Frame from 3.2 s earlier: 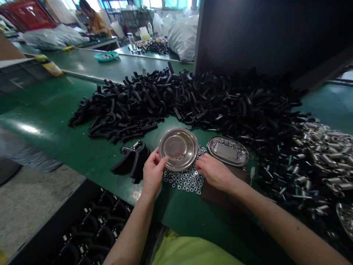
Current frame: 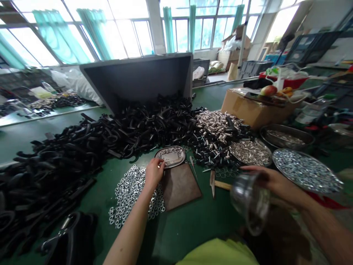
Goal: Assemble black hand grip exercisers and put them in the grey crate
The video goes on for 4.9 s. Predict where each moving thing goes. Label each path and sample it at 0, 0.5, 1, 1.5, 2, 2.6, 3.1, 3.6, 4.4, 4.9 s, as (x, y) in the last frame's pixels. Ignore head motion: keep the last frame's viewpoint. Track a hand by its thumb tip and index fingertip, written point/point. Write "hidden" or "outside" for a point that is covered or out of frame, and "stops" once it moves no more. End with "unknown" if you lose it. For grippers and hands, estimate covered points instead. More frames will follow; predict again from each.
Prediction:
round steel bowl: (199, 180) (188, 199) stops
shallow oval steel tray: (170, 156) (171, 154) (170, 152) (167, 144) (167, 144) (167, 144) (167, 144) (167, 144) (167, 144) (168, 148)
left hand: (164, 162)/(165, 163) (161, 157)/(163, 156) (171, 149)/(172, 149) (171, 149)/(172, 149) (169, 148)/(172, 147) (171, 152)/(174, 151) (177, 156)/(181, 154) (164, 152)/(166, 152) (183, 159)/(184, 158) (154, 156)/(153, 158)

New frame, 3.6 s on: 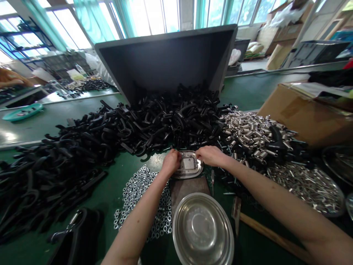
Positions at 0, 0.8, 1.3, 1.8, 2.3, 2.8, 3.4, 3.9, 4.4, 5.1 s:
shallow oval steel tray: (186, 164) (186, 164) (186, 165) (185, 173) (179, 231) (175, 249) outside hidden outside (254, 210)
left hand: (179, 157)/(181, 158) (201, 174)/(203, 172) (167, 160)/(166, 162) (161, 156)/(161, 158) (159, 179)/(159, 182) (158, 187)/(159, 191) (162, 200)/(165, 194) outside (173, 234)/(180, 232) (198, 181)/(193, 169)
right hand: (200, 158)/(198, 160) (215, 156)/(210, 157) (201, 158)/(202, 160) (203, 163)/(207, 168) (193, 203)/(190, 203) (192, 211)/(189, 215) (209, 223)/(202, 228) (231, 231)/(224, 236) (245, 235)/(240, 241) outside

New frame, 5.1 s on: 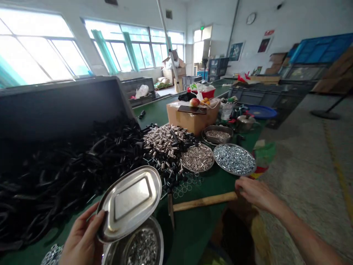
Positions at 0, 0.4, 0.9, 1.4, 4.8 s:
shallow oval steel tray: (130, 202) (158, 181) (91, 203) (119, 198) hidden
deep oval tin of small metal parts: (218, 135) (219, 134) (205, 142) (187, 152) (114, 196)
round steel plate of dark metal parts: hidden hidden (207, 135) (207, 135) (219, 138)
left hand: (106, 210)/(102, 202) (142, 186)/(137, 178) (64, 222)/(60, 214) (95, 214)/(94, 208) unknown
right hand: (240, 190)/(236, 191) (228, 135)/(231, 137) unknown

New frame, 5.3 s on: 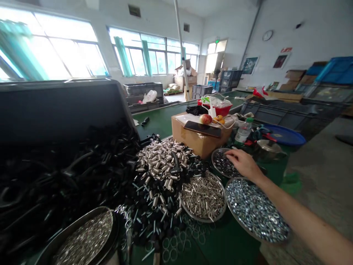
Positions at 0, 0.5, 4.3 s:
right hand: (228, 155)/(225, 155) (178, 233)/(173, 235) (246, 169)/(247, 168)

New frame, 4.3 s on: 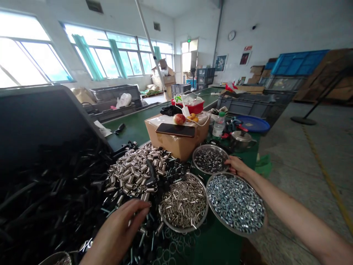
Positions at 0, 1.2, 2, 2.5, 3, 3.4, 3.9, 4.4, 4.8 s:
left hand: (150, 212)/(152, 206) (143, 224)/(150, 204) unknown

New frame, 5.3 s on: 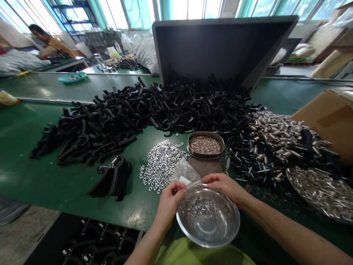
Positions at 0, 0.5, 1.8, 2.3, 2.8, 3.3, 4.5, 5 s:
round steel bowl: (208, 215) (222, 245) (219, 226) (216, 225) (214, 223) (216, 223) (216, 223) (213, 218)
small clear plastic bag: (186, 174) (192, 188) (193, 175) (192, 177) (191, 179) (193, 179) (191, 178) (191, 175)
left hand: (187, 190)/(187, 190) (193, 210)/(192, 213) (192, 193)/(189, 197) (190, 195)/(186, 199) (190, 194)/(186, 197) stops
right hand: (207, 187)/(202, 184) (216, 201)/(216, 203) (215, 192)/(209, 186) (213, 195)/(208, 190) (212, 192)/(208, 188) (212, 191)/(209, 189) (211, 192)/(208, 187) (212, 192)/(206, 186)

